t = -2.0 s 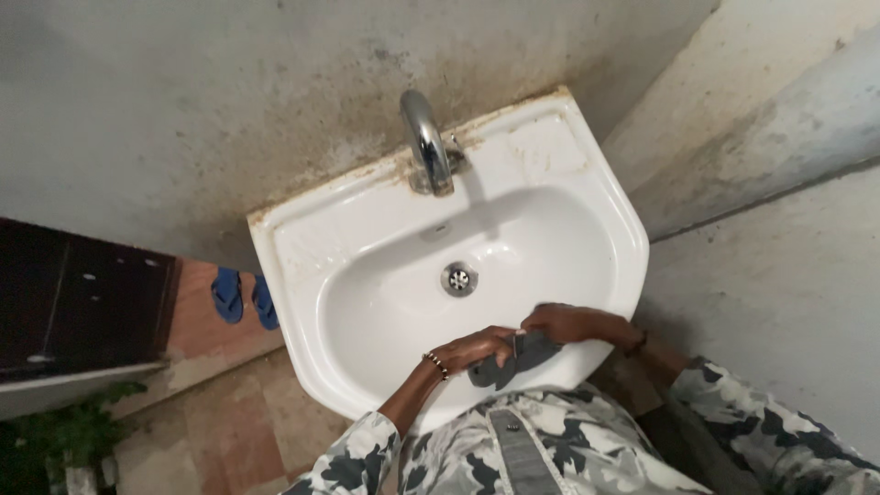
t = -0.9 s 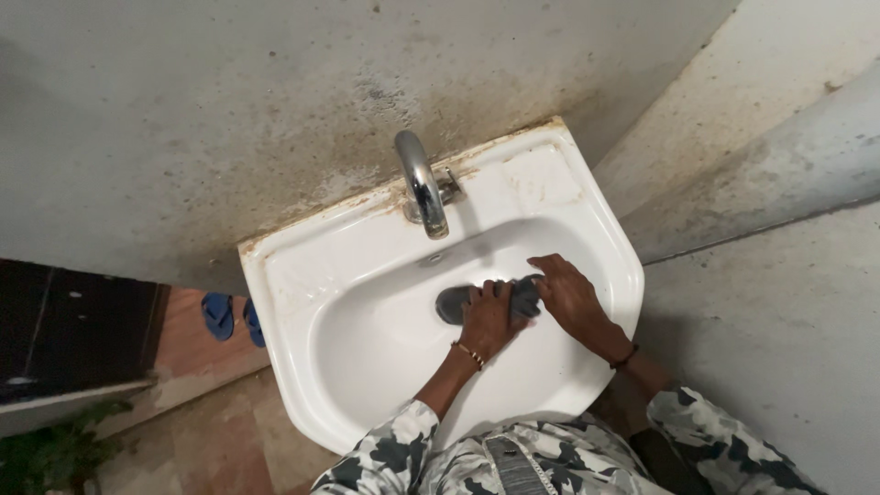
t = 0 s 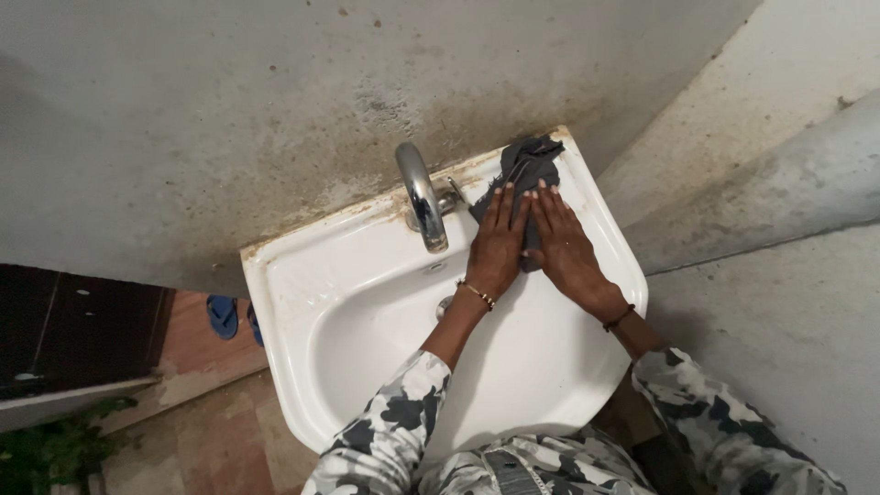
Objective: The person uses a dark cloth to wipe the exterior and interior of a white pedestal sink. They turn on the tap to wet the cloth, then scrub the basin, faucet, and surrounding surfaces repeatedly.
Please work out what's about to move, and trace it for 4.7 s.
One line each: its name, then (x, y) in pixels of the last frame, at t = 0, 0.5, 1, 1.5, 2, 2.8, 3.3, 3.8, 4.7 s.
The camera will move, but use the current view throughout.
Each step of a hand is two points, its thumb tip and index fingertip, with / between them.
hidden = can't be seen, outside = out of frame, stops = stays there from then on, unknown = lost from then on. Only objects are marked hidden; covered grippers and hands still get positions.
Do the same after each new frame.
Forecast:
dark gray cloth: (524, 190) (528, 183) (478, 206) (432, 229) (353, 265) (319, 289) (362, 276) (453, 247) (521, 339)
left hand: (522, 243)/(527, 190) (524, 227)/(532, 186) (444, 273)/(458, 232) (393, 291)/(406, 252) (343, 321)/(330, 274) (329, 342)/(313, 319) (426, 310)/(379, 292) (507, 289)/(472, 250) (535, 391)/(529, 349)
right hand: (528, 253)/(536, 196) (538, 239)/(542, 194) (472, 266)/(472, 231) (428, 282)/(419, 255) (354, 312)/(345, 273) (353, 326)/(323, 319) (414, 298)/(388, 291) (495, 261)/(479, 251) (539, 344)/(537, 344)

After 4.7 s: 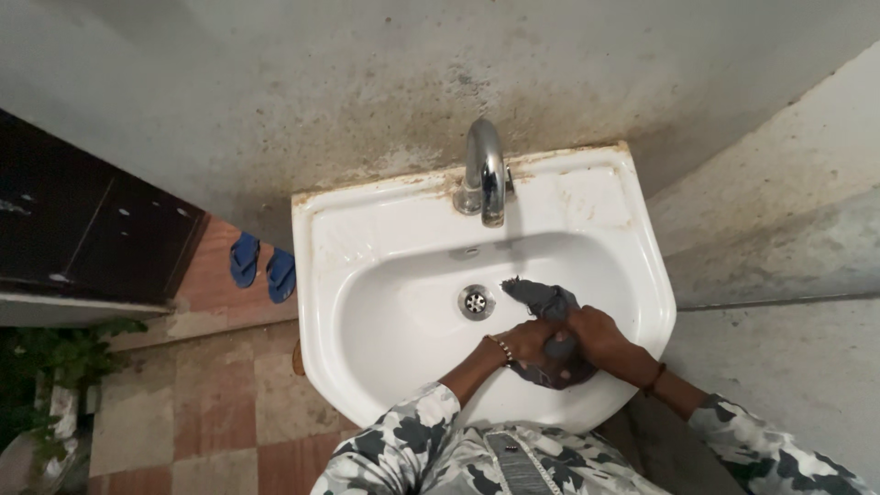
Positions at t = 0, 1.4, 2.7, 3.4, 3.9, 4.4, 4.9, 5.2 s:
dark gray cloth: (553, 327) (460, 304) (458, 281) (478, 321) (549, 342) (423, 300) (508, 291) (550, 311)
left hand: (559, 379)/(557, 339) (433, 294)/(446, 275) (431, 262)/(414, 247) (515, 373)/(489, 324) (536, 390)/(564, 359) (425, 307)/(424, 292) (517, 321)/(524, 278) (563, 354)/(571, 312)
right hand: (569, 336)/(566, 336) (501, 295)/(506, 295) (497, 257)/(500, 242) (518, 314)/(484, 301) (555, 339)/(545, 305) (462, 331)/(457, 296) (546, 307)/(548, 298) (580, 316)/(582, 306)

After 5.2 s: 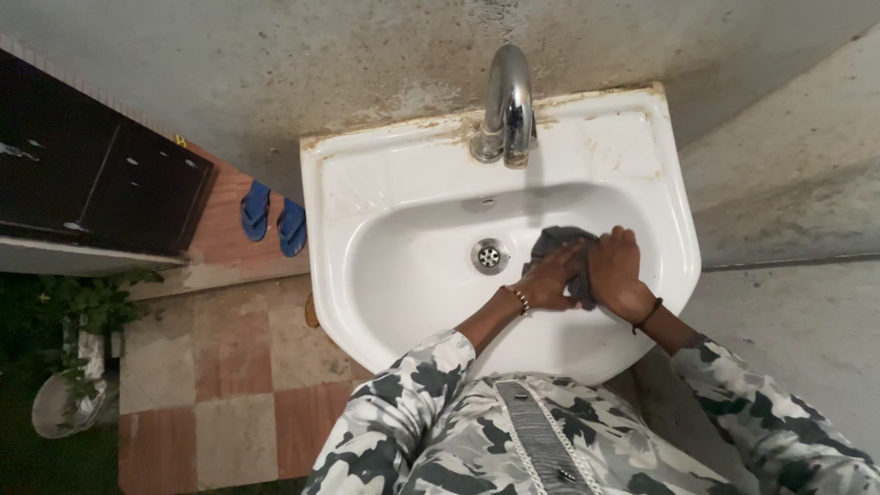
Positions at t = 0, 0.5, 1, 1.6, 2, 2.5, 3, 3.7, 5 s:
dark gray cloth: (567, 264) (521, 316) (470, 317) (587, 302) (623, 255) (600, 138) (598, 132) (633, 141) (580, 126)
left hand: (578, 307)/(589, 265) (531, 351)/(538, 323) (475, 355)/(494, 301) (603, 326)/(608, 270) (635, 248)/(598, 240) (628, 179)/(624, 131) (597, 196)/(600, 131) (617, 194)/(660, 123) (574, 166)/(576, 118)
right hand: (598, 269)/(601, 260) (553, 332)/(539, 314) (504, 323)/(495, 313) (616, 291)/(616, 281) (666, 198)/(681, 199) (634, 130)/(656, 85) (592, 193)/(613, 132) (620, 187)/(657, 137) (585, 169)/(590, 125)

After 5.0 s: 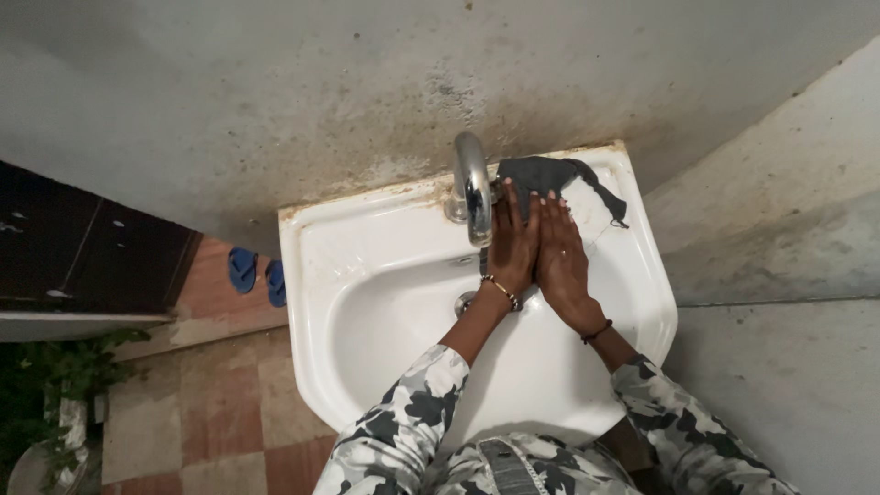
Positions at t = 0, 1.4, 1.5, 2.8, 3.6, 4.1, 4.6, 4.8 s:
dark gray cloth: (536, 199) (506, 232) (497, 238) (333, 294) (398, 345) (468, 357) (442, 335) (446, 328)
left hand: (536, 234)/(532, 192) (485, 274)/(503, 224) (470, 281)/(487, 234) (356, 333)/(299, 300) (414, 395)/(389, 369) (475, 418)/(458, 393) (416, 330)/(389, 308) (452, 343)/(412, 309)
right hand: (544, 240)/(544, 199) (514, 276)/(507, 240) (498, 281)/(492, 243) (360, 334)/(314, 300) (427, 388)/(394, 373) (486, 391)/(465, 383) (487, 312)/(478, 288) (501, 320)/(495, 304)

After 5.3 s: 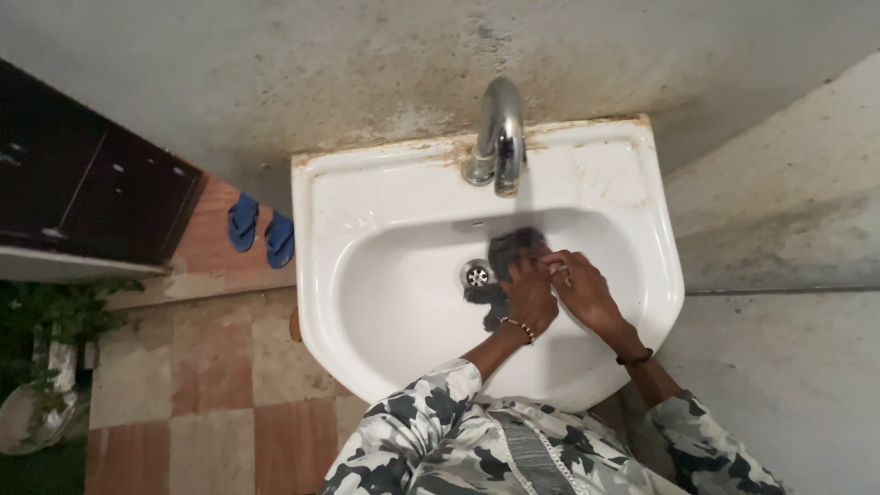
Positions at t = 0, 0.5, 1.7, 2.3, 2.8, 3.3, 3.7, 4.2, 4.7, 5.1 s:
dark gray cloth: (509, 269) (583, 274) (469, 347) (468, 279) (537, 301) (534, 265) (499, 249) (518, 270) (484, 287) (482, 284)
left hand: (549, 298)/(543, 254) (590, 283)/(611, 243) (453, 363)/(485, 377) (486, 283)/(478, 250) (552, 300)/(550, 282) (553, 258)/(546, 246) (486, 214)/(477, 199) (472, 215)/(458, 208) (442, 341)/(437, 327) (466, 307)/(429, 259)
right hand: (554, 273)/(547, 260) (616, 237)/(612, 226) (590, 245)/(586, 228) (521, 294)/(521, 259) (557, 310)/(575, 260) (540, 286)/(544, 266) (564, 236)/(544, 219) (571, 213)/(555, 210) (529, 330)/(517, 310) (473, 315)/(465, 269)

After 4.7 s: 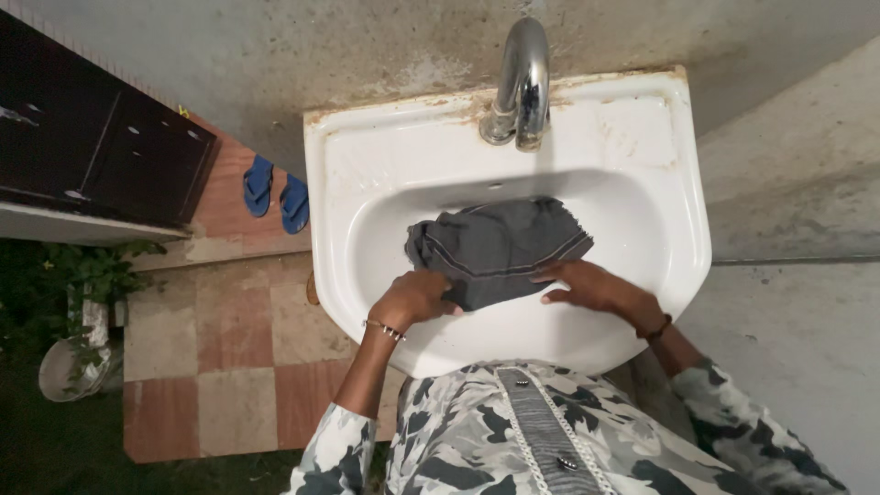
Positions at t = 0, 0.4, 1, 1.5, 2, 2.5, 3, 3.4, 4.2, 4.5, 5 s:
dark gray cloth: (499, 250) (496, 248) (574, 255) (544, 248) (439, 262) (470, 305) (589, 275) (553, 241) (475, 241) (538, 231) (609, 281)
left hand: (456, 303)/(451, 290) (480, 271)/(443, 222) (563, 278)/(581, 235) (504, 248)/(534, 230) (417, 281)/(417, 251) (464, 333)/(454, 322) (574, 294)/(591, 255) (530, 252)/(546, 239) (459, 253)/(457, 237) (525, 249)/(525, 218) (572, 318)/(601, 273)
right hand: (544, 295)/(532, 275) (487, 280)/(479, 233) (560, 287)/(578, 248) (520, 276)/(534, 239) (430, 302)/(427, 270) (488, 333)/(480, 322) (606, 291)/(593, 279) (550, 279)/(544, 246) (499, 255)/(473, 244) (563, 245)/(546, 232) (625, 302)/(611, 285)

